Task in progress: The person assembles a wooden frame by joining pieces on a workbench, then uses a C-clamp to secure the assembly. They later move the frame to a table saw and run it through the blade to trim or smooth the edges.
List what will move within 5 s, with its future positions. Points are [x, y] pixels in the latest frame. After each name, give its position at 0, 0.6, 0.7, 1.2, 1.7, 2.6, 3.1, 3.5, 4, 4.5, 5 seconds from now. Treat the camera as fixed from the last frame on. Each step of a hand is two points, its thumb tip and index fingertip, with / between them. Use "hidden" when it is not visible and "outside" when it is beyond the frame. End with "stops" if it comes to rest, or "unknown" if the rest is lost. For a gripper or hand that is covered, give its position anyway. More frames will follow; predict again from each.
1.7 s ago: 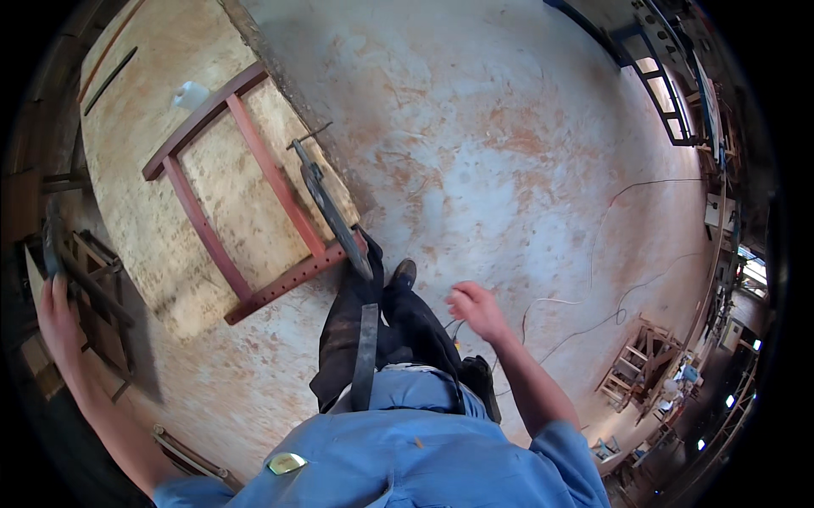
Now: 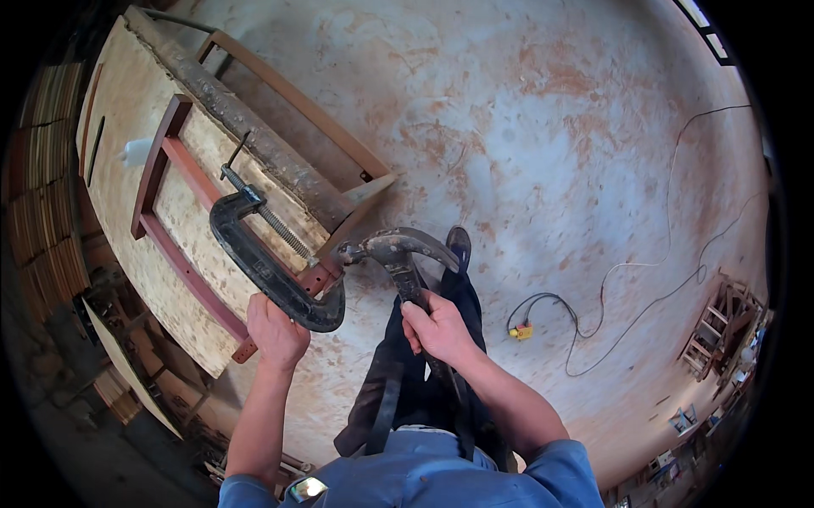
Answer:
claw hammer with black handle: [410, 287] [408, 293] [406, 294] [396, 323] [401, 318] [402, 297] [409, 294] [407, 295] [399, 293] [421, 283] [532, 325]
left hand: [299, 301]/[292, 292] [297, 303]/[293, 295] [298, 303]/[294, 294] [300, 305]/[291, 292] [305, 302]/[290, 290] [300, 301]/[292, 288] [295, 303]/[289, 288] [297, 303]/[286, 290] [295, 304]/[284, 292] [296, 303]/[288, 288] [305, 318]/[273, 305]
right hand: [404, 305]/[404, 314] [396, 313]/[401, 313] [396, 316]/[402, 313] [406, 342]/[408, 304] [404, 336]/[405, 307] [403, 315]/[394, 318] [407, 312]/[399, 318] [404, 311]/[394, 320] [397, 309]/[392, 321] [416, 303]/[409, 305] [521, 326]/[529, 327]

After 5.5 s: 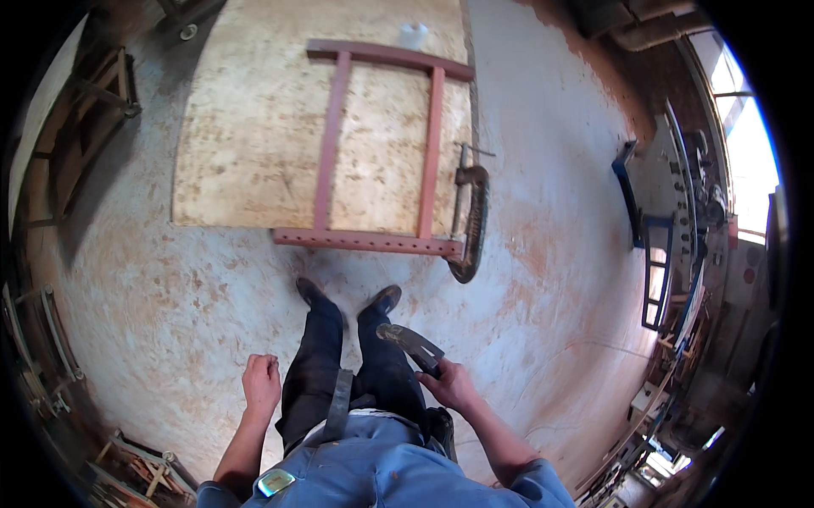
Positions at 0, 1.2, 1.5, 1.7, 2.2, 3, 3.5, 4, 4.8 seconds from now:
claw hammer with black handle: [425, 359] [260, 74] [265, 76] [265, 76] hidden hidden hidden hidden hidden
left hand: [273, 364]/[273, 360] [198, 392]/[202, 395] [121, 358]/[122, 362] [93, 330]/[95, 330] [112, 361]/[113, 363] [34, 319]/[35, 317] [13, 263]/[14, 261] [12, 226]/[12, 228] unknown
right hand: [418, 376]/[432, 373] [257, 104]/[271, 82] [157, 186]/[163, 165] [144, 196]/[154, 186] [46, 228]/[51, 221] [16, 254]/[19, 250] unknown

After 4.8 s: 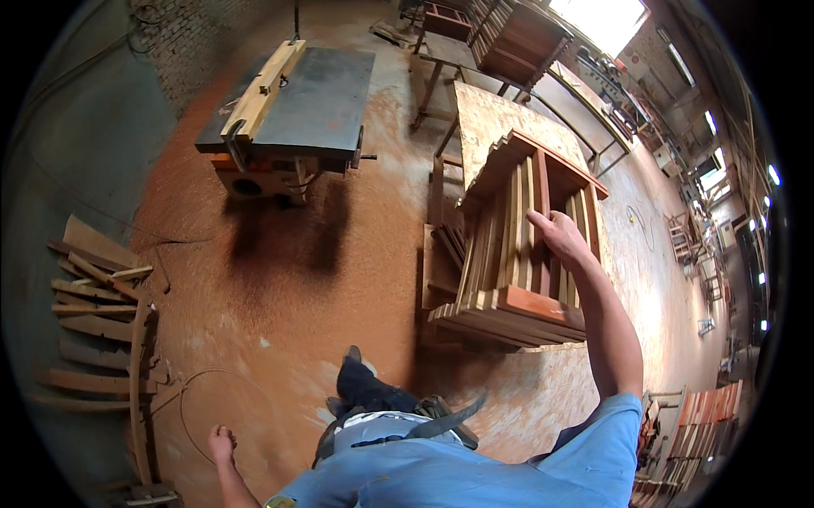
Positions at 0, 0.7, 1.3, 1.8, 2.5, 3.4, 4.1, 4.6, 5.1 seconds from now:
orange-red wooden frame with two crossbars: [555, 226] [586, 233] [630, 186] [578, 148] [555, 110] [487, 99] [361, 74] [339, 79] [341, 82]
left hand: [224, 426]/[227, 428] [266, 275]/[266, 268] [404, 154]/[403, 154] [485, 111]/[485, 119] [541, 92]/[545, 98] [534, 75]/[526, 90] [403, 84]/[404, 86] [385, 82]/[388, 87] [394, 80]/[390, 85]
right hand: [531, 213]/[543, 233] [566, 228]/[577, 240] [609, 183]/[614, 188] [556, 141]/[565, 140] [543, 109]/[543, 110] [452, 77]/[450, 78] [348, 52]/[347, 54] [335, 59]/[330, 59] [332, 64]/[328, 62]

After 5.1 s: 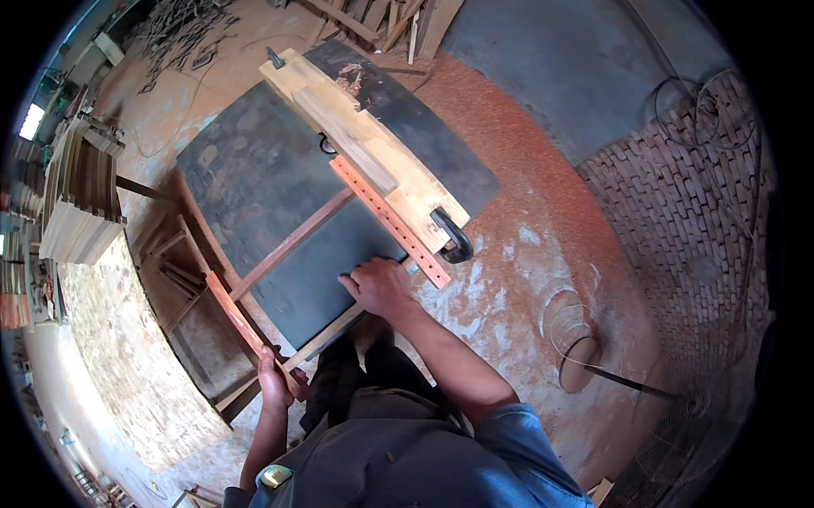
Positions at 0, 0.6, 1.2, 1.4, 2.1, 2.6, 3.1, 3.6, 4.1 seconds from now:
orange-red wooden frame with two crossbars: [323, 279] [315, 271] [302, 253] [296, 246] [280, 224] [271, 211] [261, 196] [252, 185] [246, 173]
left hand: [260, 348]/[279, 351] [255, 341]/[270, 346] [240, 324]/[261, 329] [237, 319]/[256, 325] [220, 291]/[241, 303] [210, 277]/[231, 288] [202, 261]/[221, 271] [193, 246]/[210, 256] [187, 233]/[204, 243]
right hand: [344, 278]/[362, 284] [336, 267]/[355, 275] [321, 250]/[341, 258] [315, 243]/[335, 252] [296, 219]/[315, 228] [284, 204]/[302, 213] [273, 190]/[289, 197] [261, 174]/[276, 181] [254, 165]/[268, 169]

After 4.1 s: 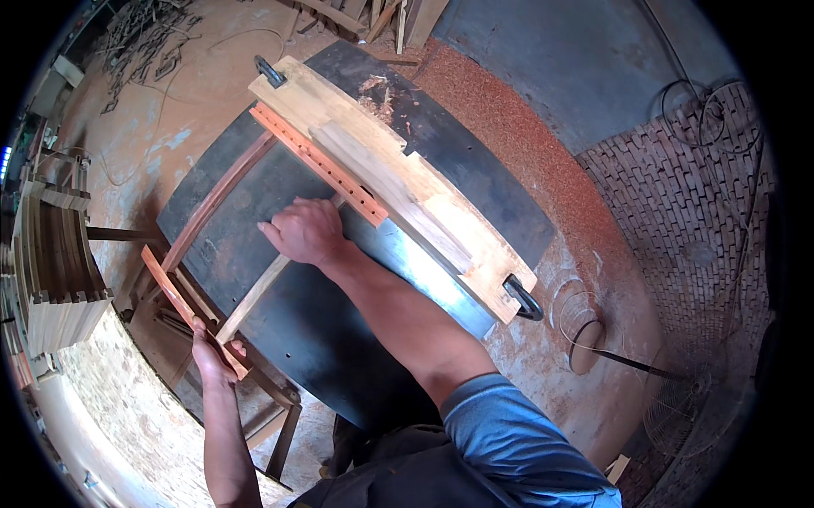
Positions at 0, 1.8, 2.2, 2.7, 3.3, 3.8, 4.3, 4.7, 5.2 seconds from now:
orange-red wooden frame with two crossbars: [254, 235] [345, 380] [366, 375] [377, 349] [357, 335] [342, 320] [320, 303] [304, 288] [287, 272]
left hand: [195, 317]/[219, 324] [314, 434]/[310, 433] [300, 431]/[319, 423] [300, 412]/[319, 410] [282, 401]/[301, 402] [266, 388]/[285, 390] [247, 371]/[267, 377] [232, 358]/[253, 363] [214, 339]/[235, 345]
right hand: [266, 229]/[285, 230] [396, 380]/[388, 393] [419, 393]/[424, 390] [408, 353]/[426, 352] [389, 337]/[411, 339] [371, 322]/[395, 327] [348, 303]/[370, 306] [332, 287]/[356, 291] [309, 268]/[331, 271]

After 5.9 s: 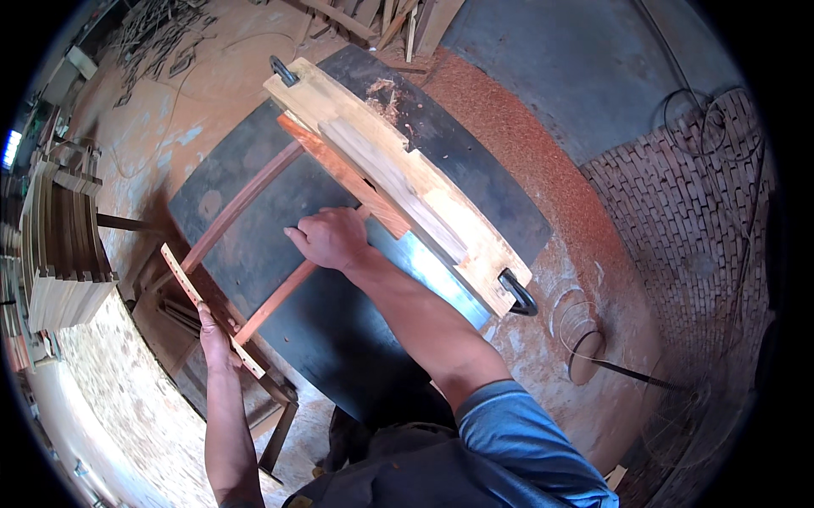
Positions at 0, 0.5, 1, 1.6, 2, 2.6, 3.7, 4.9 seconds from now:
orange-red wooden frame with two crossbars: [273, 240] [262, 226] [255, 218] [241, 208] [233, 259] [282, 439] outside outside
left hand: [199, 301]/[219, 313] [190, 288]/[209, 299] [183, 278]/[201, 287] [177, 262]/[196, 275] [195, 332]/[194, 330] [330, 434]/[328, 421] outside outside
right hand: [291, 233]/[312, 238] [279, 220]/[300, 224] [270, 207]/[291, 212] [259, 191]/[280, 197] [272, 277]/[280, 287] [336, 485]/[325, 470] outside outside

